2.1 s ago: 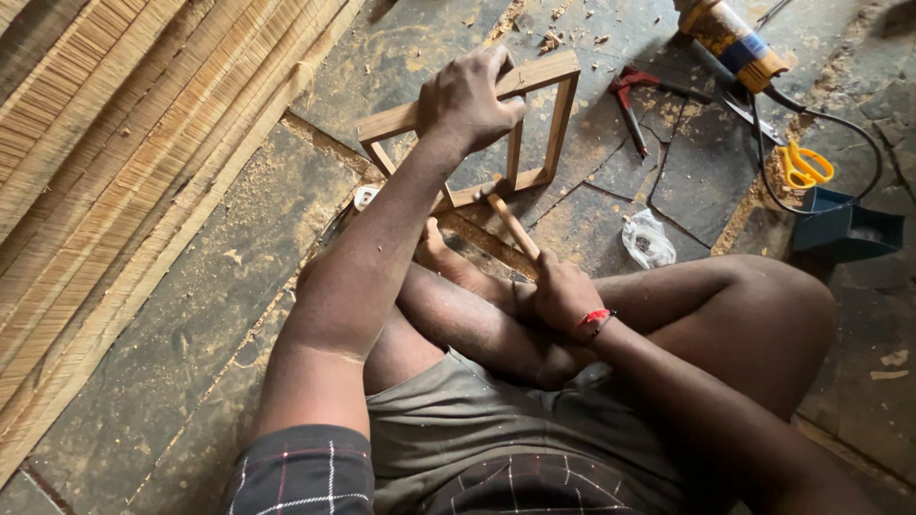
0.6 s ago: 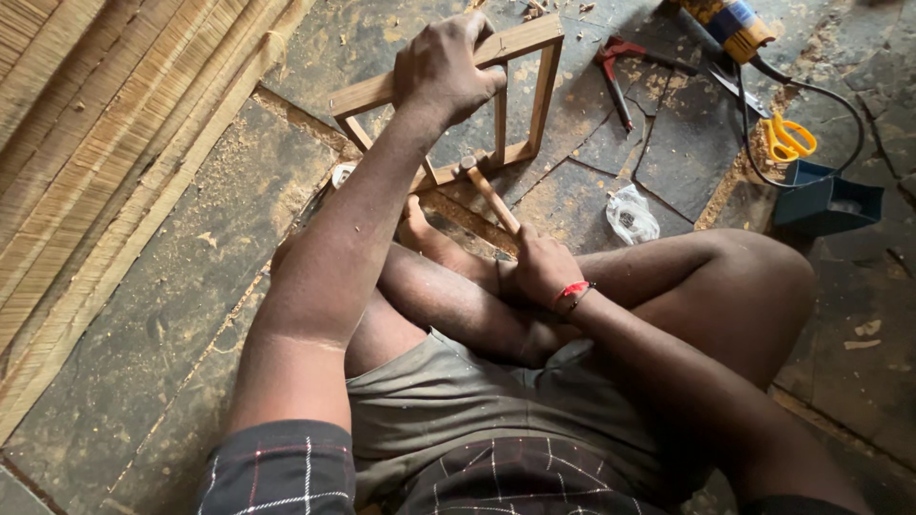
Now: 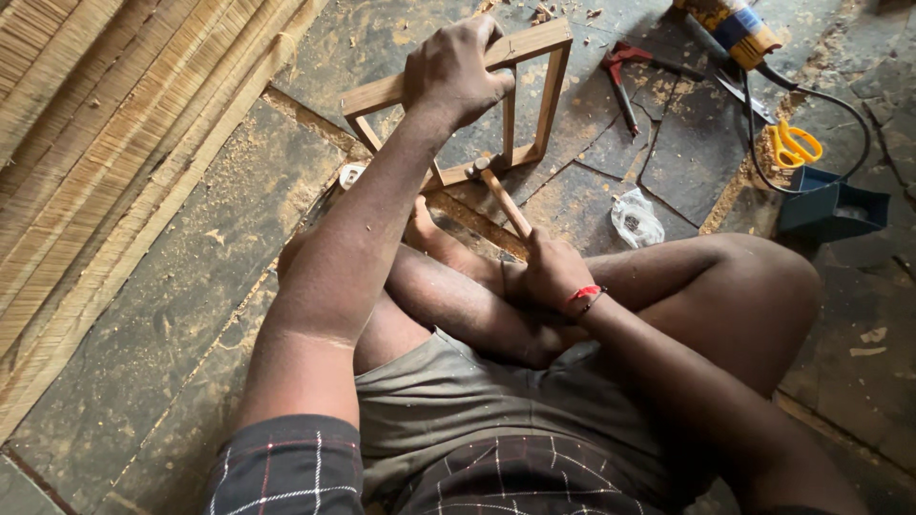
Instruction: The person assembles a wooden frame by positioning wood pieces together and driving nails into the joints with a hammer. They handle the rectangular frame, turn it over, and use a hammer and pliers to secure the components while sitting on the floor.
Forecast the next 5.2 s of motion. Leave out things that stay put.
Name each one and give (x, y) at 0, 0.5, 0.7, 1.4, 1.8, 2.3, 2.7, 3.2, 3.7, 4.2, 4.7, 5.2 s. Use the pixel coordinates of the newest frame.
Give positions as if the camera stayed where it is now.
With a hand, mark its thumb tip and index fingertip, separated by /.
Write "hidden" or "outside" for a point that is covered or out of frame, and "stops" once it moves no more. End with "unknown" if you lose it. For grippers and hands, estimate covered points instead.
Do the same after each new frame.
wooden-handled hammer: (511, 212) (540, 236) (548, 229) (521, 218) (497, 177) (501, 180) (520, 170) (503, 178) (508, 176) (534, 239) (538, 282) (538, 282)
left hand: (497, 70)/(492, 43) (497, 66)/(491, 44) (494, 68)/(493, 48) (498, 62)/(501, 46) (507, 68)/(499, 46) (515, 78)/(498, 52) (516, 77)/(499, 38) (507, 77)/(497, 44) (512, 78)/(497, 45) (478, 73)/(501, 22) (487, 18)/outside (543, 171)/(556, 137)
right hand: (529, 253)/(535, 243) (562, 279)/(563, 263) (572, 286)/(571, 266) (555, 281)/(555, 248) (520, 240)/(521, 205) (527, 238)/(527, 206) (535, 245)/(538, 211) (531, 250)/(533, 210) (534, 233)/(534, 200) (555, 281)/(554, 267) (578, 165)/(573, 149) (500, 75)/(478, 18)

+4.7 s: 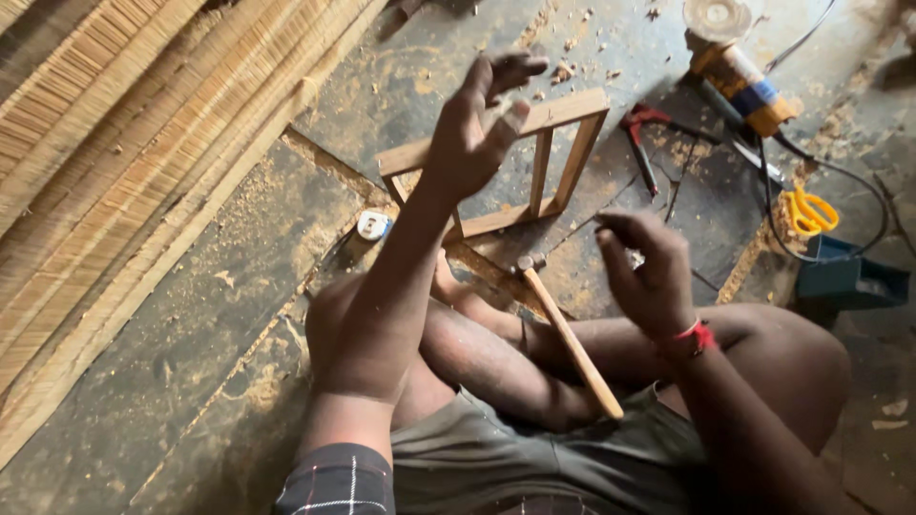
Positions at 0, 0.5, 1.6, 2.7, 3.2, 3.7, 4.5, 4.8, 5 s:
rectangular wooden frame: (498, 169) (498, 169) (498, 169) (498, 169) (498, 169) (488, 178) (508, 179) (484, 158) (462, 141)
short wooden slat: (540, 172) (540, 172) (540, 172) (540, 172) (540, 172) (535, 172) (547, 142) (551, 169) (559, 190)
left hand: (528, 99)/(530, 55) (582, 252)/(597, 220) (610, 361)/(640, 331) outside/(700, 431) (647, 468)/(667, 388) (522, 157)/(524, 89) (469, 83)/(480, 50) (432, 92)/(431, 48) (435, 88)/(416, 52)
right hand: (606, 236)/(602, 220) (552, 167)/(529, 110) (604, 338)/(595, 295) (639, 477)/(554, 395) (647, 367)/(592, 321) (564, 256)/(567, 236) (582, 207)/(583, 183) (600, 236)/(596, 239) (608, 249)/(605, 260)

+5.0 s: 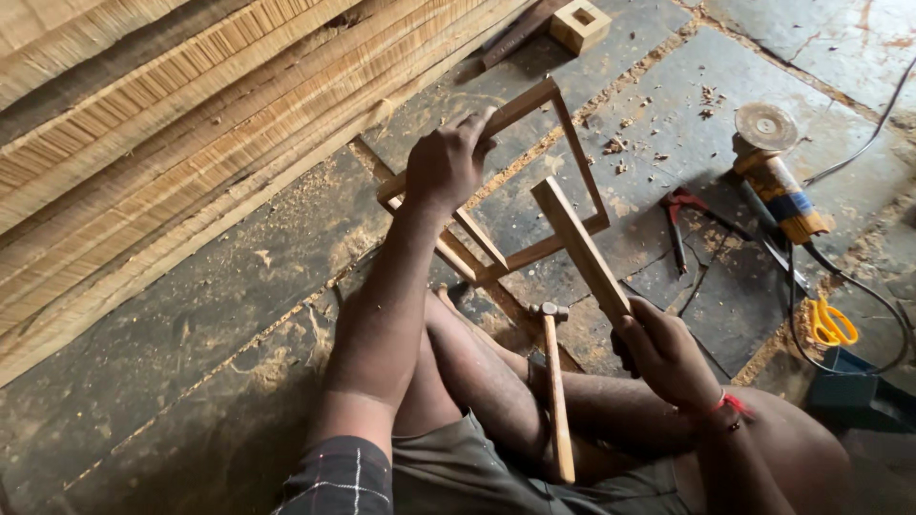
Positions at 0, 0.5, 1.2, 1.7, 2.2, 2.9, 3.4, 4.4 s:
rectangular wooden frame: (501, 189) (547, 220) (580, 217) (607, 211) (595, 226) (614, 236) (653, 249) (604, 222)
short wooden slat: (582, 255) (582, 243) (640, 255) (610, 262) stops
left hand: (495, 139)/(485, 105) (480, 142)/(484, 116) (496, 157)/(506, 166) (508, 183)/(519, 191) (516, 234)/(515, 243) (497, 242)/(502, 236) (518, 213)/(526, 210) (496, 147)/(514, 171)
right hand: (621, 320)/(615, 330) (614, 321)/(602, 314) (648, 294)/(658, 287) (709, 289)/(663, 266) (679, 273)/(674, 252) (740, 284)/(721, 268) (813, 301)/(785, 324) (696, 287)/(706, 293)

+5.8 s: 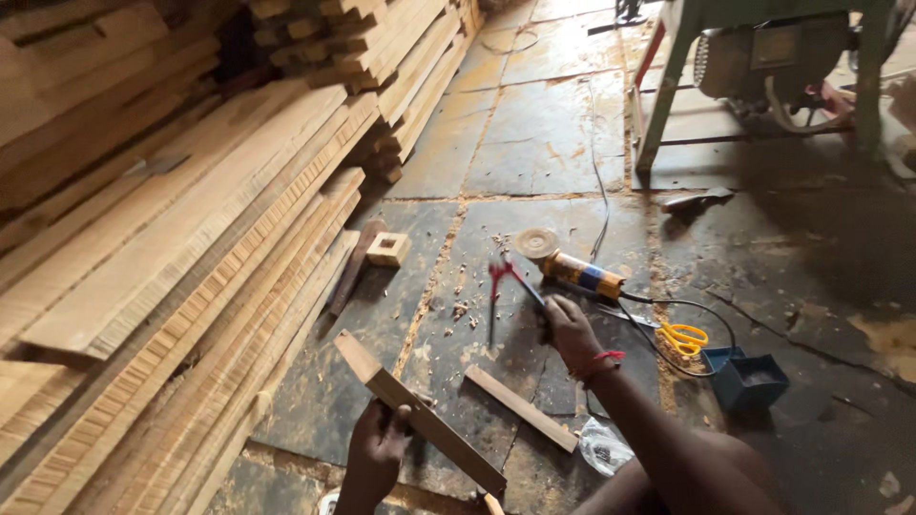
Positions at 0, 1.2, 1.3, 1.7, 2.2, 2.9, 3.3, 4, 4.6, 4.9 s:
rectangular wooden frame: (422, 415) (378, 386) (377, 388) (379, 386) (382, 387) (396, 383) (385, 406) (394, 372) (429, 354) (414, 360)
wooden-handled hammer: (491, 504) (491, 504) (491, 504) (491, 504) (491, 504) (491, 504) (491, 504) outside (539, 456) (541, 417)
red and black pincers: (511, 286) (480, 457) (484, 460) (472, 451) (475, 450) (555, 402) stops
left hand: (404, 406)/(411, 401) (436, 427)/(430, 422) (435, 426)/(430, 424) (439, 427)/(435, 432) (439, 426)/(440, 432) (445, 446)/(448, 420) (330, 428)/(349, 412) (372, 430)/(364, 425) (410, 438)/(408, 427) (411, 430)/(393, 414)
right hand: (546, 299)/(539, 311) (504, 475)/(486, 461) (501, 476)/(488, 463) (488, 471)/(474, 454) (490, 461)/(492, 456) (476, 446)/(467, 401) (439, 482)/(442, 471) outside (519, 443)/(516, 431) (534, 419)/(533, 390)

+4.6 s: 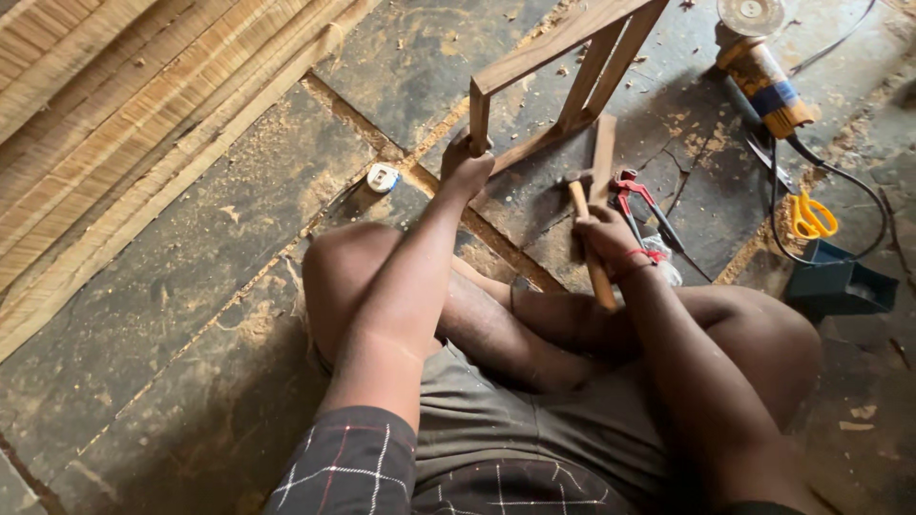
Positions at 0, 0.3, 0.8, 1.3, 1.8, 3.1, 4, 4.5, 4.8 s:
rectangular wooden frame: (551, 79) (535, 73) (541, 79) (534, 74) (535, 80) (540, 73) (541, 66) (509, 64) (619, 83)
wooden-handled hammer: (590, 239) (620, 207) (535, 171) (528, 176) (545, 169) (539, 176) (555, 182) (533, 294) (533, 294)
left hand: (483, 154)/(485, 144) (491, 146)/(481, 120) (486, 115)/(475, 84) (486, 104)/(475, 72) (485, 106)/(480, 71) (484, 109)/(472, 60) (487, 105)/(472, 63) (462, 104)/(450, 88) (536, 158)/(524, 145)
right hand: (577, 219)/(577, 209) (610, 207)/(627, 180) (557, 229)/(559, 194) (552, 223)/(549, 180) (565, 221)/(563, 177) (560, 220)/(555, 180) (560, 220)/(568, 198) (583, 201)/(590, 184) (642, 175)/(641, 175)

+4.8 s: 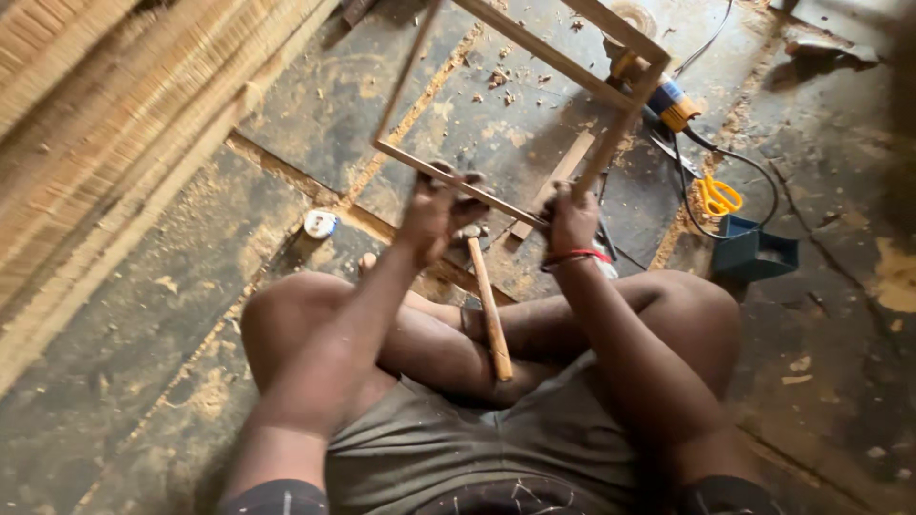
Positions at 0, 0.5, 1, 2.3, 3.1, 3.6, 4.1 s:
rectangular wooden frame: (522, 100) (801, 18) (721, 40) (427, 173) (432, 166) (432, 157) (428, 159)
short wooden slat: (555, 180) (559, 165) (539, 182) (468, 175) (479, 178) (471, 164) (472, 167)
left hand: (456, 181)/(445, 168) (549, 229)/(552, 203) (541, 204)/(544, 195) (468, 174)/(467, 152) (492, 166)/(490, 145) (489, 152)/(480, 128) (482, 164)/(483, 131)
right hand: (561, 181)/(561, 180) (736, 156)/(741, 160) (697, 148)/(707, 151) (520, 135)/(509, 112) (534, 139)/(515, 117) (545, 137)/(524, 116) (535, 135)/(521, 125)

